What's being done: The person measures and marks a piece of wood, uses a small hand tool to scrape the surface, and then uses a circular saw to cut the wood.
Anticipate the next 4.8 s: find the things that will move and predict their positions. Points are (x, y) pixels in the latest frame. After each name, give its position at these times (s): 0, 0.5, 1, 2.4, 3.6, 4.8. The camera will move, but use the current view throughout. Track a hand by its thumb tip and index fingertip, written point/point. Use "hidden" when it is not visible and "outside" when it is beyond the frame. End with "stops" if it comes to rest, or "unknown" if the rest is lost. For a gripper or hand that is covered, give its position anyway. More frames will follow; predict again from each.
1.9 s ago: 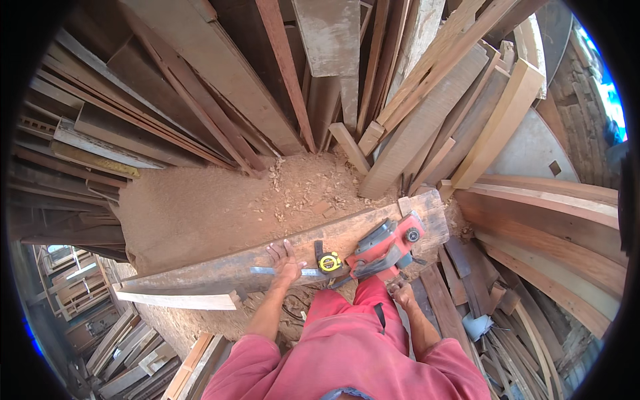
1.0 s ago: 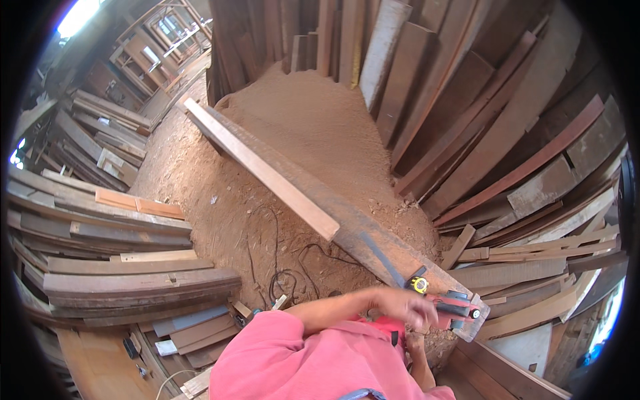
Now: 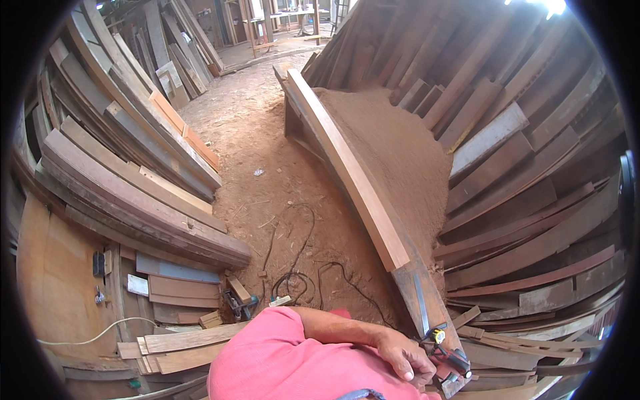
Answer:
long pale wooden beam: (350, 168) (350, 168) (345, 160) (344, 152) (344, 159) (341, 142)
left hand: (407, 381)/(405, 379) (381, 354)/(394, 360) (391, 268)/(390, 271) (386, 257)/(399, 263) (326, 313)/(330, 321) (312, 331)/(314, 334)
right hand: (397, 333)/(398, 334) (408, 300)/(419, 295) (390, 270)/(408, 250) (403, 258)/(392, 268) (379, 229)/(391, 216) (389, 228)/(403, 205)

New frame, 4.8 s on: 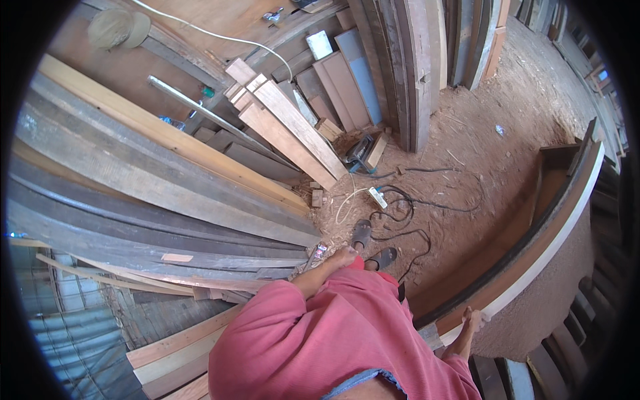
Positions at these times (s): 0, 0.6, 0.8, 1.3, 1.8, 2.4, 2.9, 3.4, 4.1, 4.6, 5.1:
long pale wooden beam: (553, 243) (548, 247) (546, 246) (527, 272) stops
teal circular saw: (362, 154) (362, 154) (362, 154) (362, 154) (362, 154) (365, 157) (389, 171) (384, 240) (393, 283) (381, 272) (374, 283)
left hand: (357, 251)/(354, 251) (350, 250)/(344, 250) (350, 253)/(344, 250) (333, 246)/(329, 234) (328, 244)/(316, 233) (326, 248)/(312, 239) (330, 235)/(321, 222) (377, 221)/(374, 227) (388, 257)/(385, 255) (390, 254)/(387, 251) (387, 270)/(385, 268)
right hand: (469, 309)/(490, 320) (467, 307)/(488, 319) (466, 310)/(485, 319) (378, 258)/(382, 262) (348, 201)/(352, 194) (357, 179)/(358, 177) (384, 179)/(386, 175) (365, 235)/(378, 238) (365, 296)/(382, 289) (337, 326)/(335, 324) (294, 332)/(295, 329)

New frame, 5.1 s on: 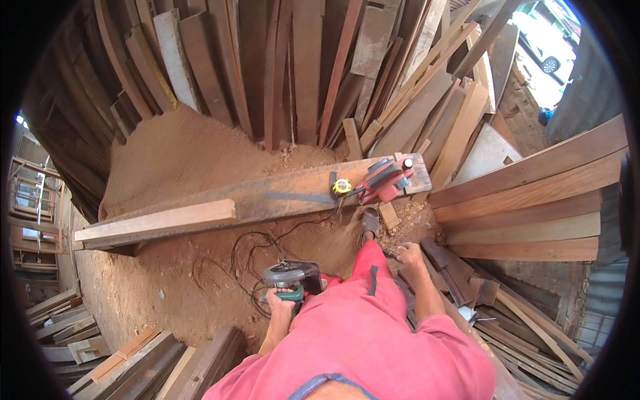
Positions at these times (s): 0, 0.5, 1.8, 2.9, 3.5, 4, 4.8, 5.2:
teal circular saw: (291, 281) (308, 272) (355, 327) (342, 257) (305, 262) (263, 293) (265, 275) (263, 272)
long metal pincers: hidden hidden (393, 197) (351, 99) (340, 76) (294, 188) (294, 283) (294, 281)
left hand: (275, 287)/(276, 289) (294, 280)/(295, 283) (335, 308)/(342, 304) (329, 270)/(330, 272) (294, 279)/(296, 284) (270, 321)/(272, 321) (271, 299)/(273, 299) (269, 298)/(271, 298)
right hand: (400, 247)/(398, 248) (429, 160)/(429, 163) (398, 187)/(397, 186) (377, 113)/(380, 122) (385, 117)/(363, 123) (311, 211)/(304, 209) (309, 280)/(296, 293) (311, 275)/(296, 292)

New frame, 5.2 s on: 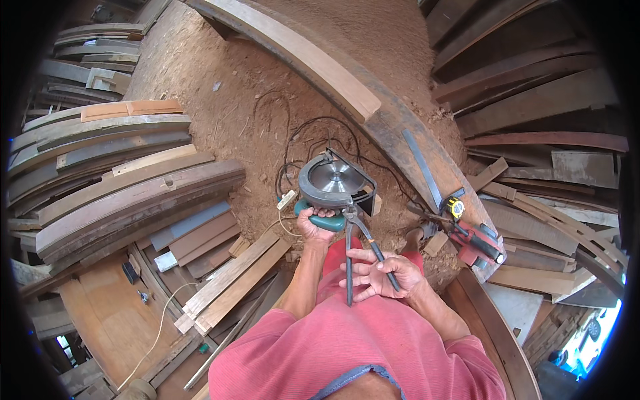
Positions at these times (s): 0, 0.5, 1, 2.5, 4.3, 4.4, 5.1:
teal circular saw: (334, 188) (340, 193) (345, 192) (341, 195) (344, 205) (344, 205) (350, 207)
long metal pincers: (361, 248) (369, 252) (372, 256) (379, 257) (388, 264) (388, 264) (394, 267)
left hand: (311, 210)/(312, 211) (317, 212)/(317, 213) (321, 210)/(321, 213) (315, 217)/(316, 217) (313, 229)/(320, 213) (313, 229)/(321, 212) (318, 231)/(324, 217)
right hand: (382, 266)/(348, 253) (386, 268)/(360, 257) (383, 273)/(372, 267) (391, 281)/(382, 274) (401, 282)/(395, 280) (401, 283)/(396, 281) (406, 288)/(407, 288)

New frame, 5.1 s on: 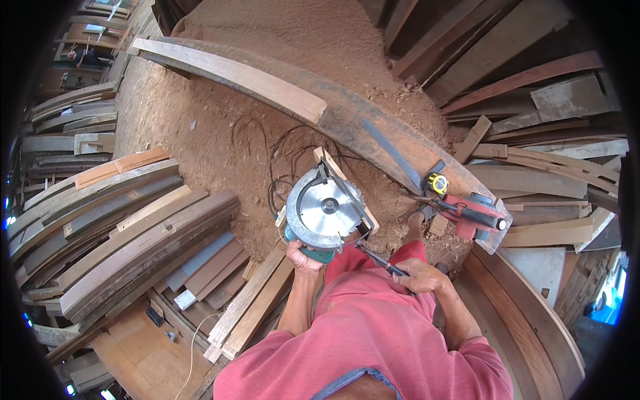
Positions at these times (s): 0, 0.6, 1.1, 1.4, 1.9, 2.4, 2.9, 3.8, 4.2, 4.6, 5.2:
teal circular saw: (325, 212) (326, 212) (335, 207) (338, 210) (337, 210) (337, 207) (341, 205) (340, 201) stops
long metal pincers: (382, 262) (379, 266) (384, 255) (380, 260) (375, 259) (368, 258) (379, 256) (370, 252) (365, 256) stops
left hand: (299, 243)/(302, 228) (300, 240)/(301, 236) (314, 228)/(315, 228) (319, 227)/(320, 229) (318, 226)/(318, 230) (320, 222)/(320, 226) (324, 220)/(324, 224) (323, 213)/(322, 215) (319, 217)/(319, 220) stops
right hand: (399, 281)/(400, 281) (397, 284)/(398, 284) (399, 279)/(396, 275) (395, 279)/(393, 277) (392, 275)/(388, 273) (394, 263)/(383, 262) (392, 267)/(381, 265) (394, 258)/(373, 254) (379, 272)/(367, 266) (377, 275)/(370, 271) (380, 277)/(374, 274)

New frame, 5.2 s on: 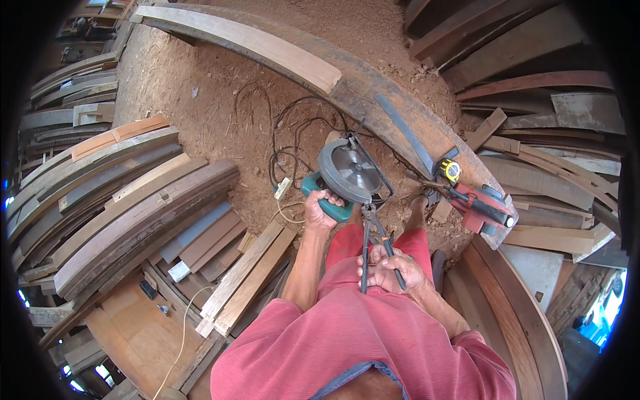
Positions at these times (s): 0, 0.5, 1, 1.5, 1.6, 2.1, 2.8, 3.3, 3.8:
teal circular saw: (348, 176) (348, 174) (332, 181) (324, 193) (325, 192) (334, 194) (291, 195) (260, 167) (316, 110)
long metal pincers: (375, 245) (376, 243) (402, 186) (426, 127) (424, 132) stops
left hand: (323, 193)/(323, 194) (323, 189)/(322, 193) (310, 193)/(309, 198) (307, 207)/(306, 211) (309, 205)/(308, 208) (306, 197)/(326, 192) (299, 221)/(317, 225) (222, 204)/(229, 199) (298, 167)/(293, 165)
right hand: (386, 263)/(380, 260) (385, 260)/(378, 258) (406, 218)/(396, 211) (441, 149)/(441, 136) (429, 148)/(431, 137) (316, 209)/(327, 189) (278, 212)/(290, 205) (274, 193)/(272, 175) (334, 135)/(328, 125)

